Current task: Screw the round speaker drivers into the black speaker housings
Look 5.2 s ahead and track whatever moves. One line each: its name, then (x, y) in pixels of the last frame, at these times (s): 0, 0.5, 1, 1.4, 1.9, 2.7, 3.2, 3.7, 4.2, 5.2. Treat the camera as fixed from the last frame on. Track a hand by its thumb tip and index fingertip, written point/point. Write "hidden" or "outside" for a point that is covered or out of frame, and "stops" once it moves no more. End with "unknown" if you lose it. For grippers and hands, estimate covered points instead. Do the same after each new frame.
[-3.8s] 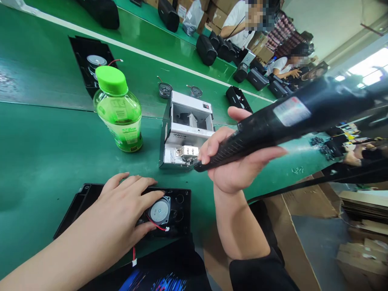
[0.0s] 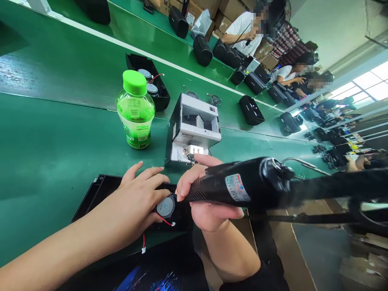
black electric screwdriver: (230, 184) (236, 186) (235, 190) (243, 192) (233, 195) (335, 172) (281, 111) (289, 119) (281, 117) (245, 200)
black speaker housing with two round drivers: (136, 204) (136, 203) (136, 204) (136, 205) (135, 203) (137, 204) (141, 199) (141, 198) (139, 198) (139, 194)
left hand: (155, 209)/(169, 201) (155, 210)/(169, 203) (156, 210)/(170, 202) (155, 211)/(170, 203) (154, 209)/(167, 204) (154, 206)/(166, 194) (159, 201)/(168, 189) (159, 200)/(169, 190) (158, 200)/(169, 187) (157, 202)/(166, 193)
right hand: (245, 219)/(194, 158) (246, 220)/(199, 160) (242, 222)/(195, 162) (250, 220)/(205, 163) (243, 233)/(189, 169) outside/(287, 129) (311, 129)/(247, 101) (312, 134)/(250, 108) (318, 130)/(241, 100) (288, 212)/(225, 174)

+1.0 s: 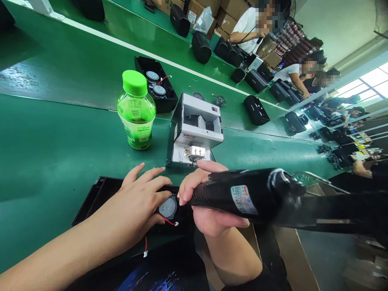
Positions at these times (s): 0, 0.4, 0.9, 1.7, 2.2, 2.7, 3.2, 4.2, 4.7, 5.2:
black electric screwdriver: (238, 194) (246, 196) (236, 198) (347, 178) (286, 112) (295, 120) (287, 118) (249, 205) (257, 198) (265, 191)
black speaker housing with two round drivers: (138, 205) (137, 206) (136, 204) (138, 205) (142, 200) (142, 200) (141, 199) (141, 195) (141, 198) (141, 199)
left hand: (157, 212)/(171, 203) (157, 212)/(172, 204) (155, 210)/(168, 205) (155, 207)/(167, 196) (160, 202)/(169, 190) (161, 201)/(170, 191) (159, 201)/(170, 188) (158, 203)/(167, 194) (163, 204)/(169, 196) (162, 201)/(173, 196)
right hand: (245, 229)/(197, 165) (254, 227)/(207, 165) (246, 240)/(191, 171) outside/(293, 131) (319, 131)/(250, 102) (320, 136)/(253, 108) (328, 133)/(244, 100) (295, 219)/(227, 177) unknown

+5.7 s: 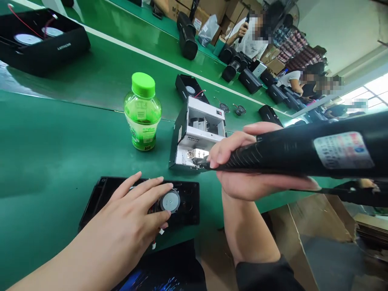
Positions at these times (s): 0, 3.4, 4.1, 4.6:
black electric screwdriver: (300, 150) (183, 255) (175, 283) (234, 209)
left hand: (162, 211)/(171, 218) (125, 223)/(142, 217) (128, 226)/(142, 221) (124, 227)/(140, 223)

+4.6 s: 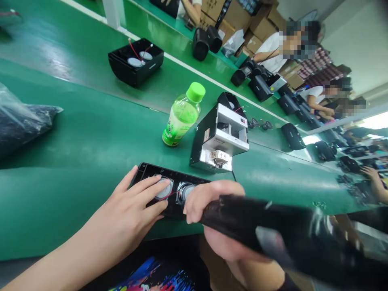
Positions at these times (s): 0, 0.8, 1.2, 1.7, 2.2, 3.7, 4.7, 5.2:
black electric screwdriver: (276, 193) (330, 142) (301, 168) (265, 161) (267, 166) (348, 164) (307, 174) (257, 167)
black speaker housing with two round drivers: (173, 194) (180, 197) (182, 198) (180, 197) (179, 198) (171, 200) (183, 199) (179, 202)
left hand: (155, 207)/(165, 207) (161, 202)/(172, 192) (170, 190)/(175, 193) (172, 191)/(174, 195) (170, 192)/(173, 195) (175, 185)/(176, 191) (176, 186)/(182, 187) (159, 199)/(169, 191)

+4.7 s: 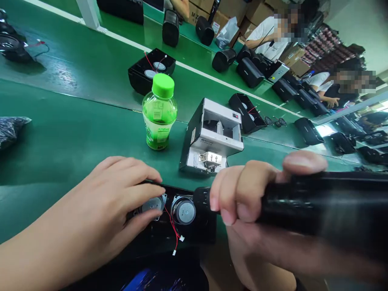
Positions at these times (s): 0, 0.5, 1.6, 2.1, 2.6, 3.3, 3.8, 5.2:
black electric screwdriver: hidden (232, 185) (222, 197) (229, 219) (281, 192) (362, 151) hidden hidden
left hand: (154, 200)/(163, 199) (145, 211)/(155, 201) (147, 212)/(157, 201) (148, 214)/(159, 198) (147, 212)/(153, 199) (146, 209)/(151, 196) (145, 213)/(159, 198) unknown

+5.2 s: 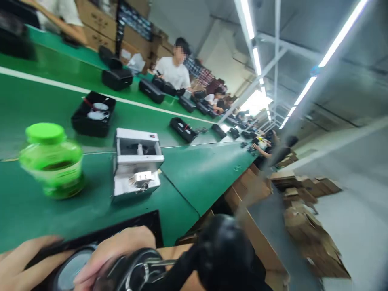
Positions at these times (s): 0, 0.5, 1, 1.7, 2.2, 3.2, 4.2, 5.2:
black electric screwdriver: hidden (195, 198) (182, 156) (109, 186) outside outside (156, 169) outside
black speaker housing with two round drivers: hidden hidden (100, 267) (104, 260) (80, 273) (92, 267) (102, 262) (102, 261)

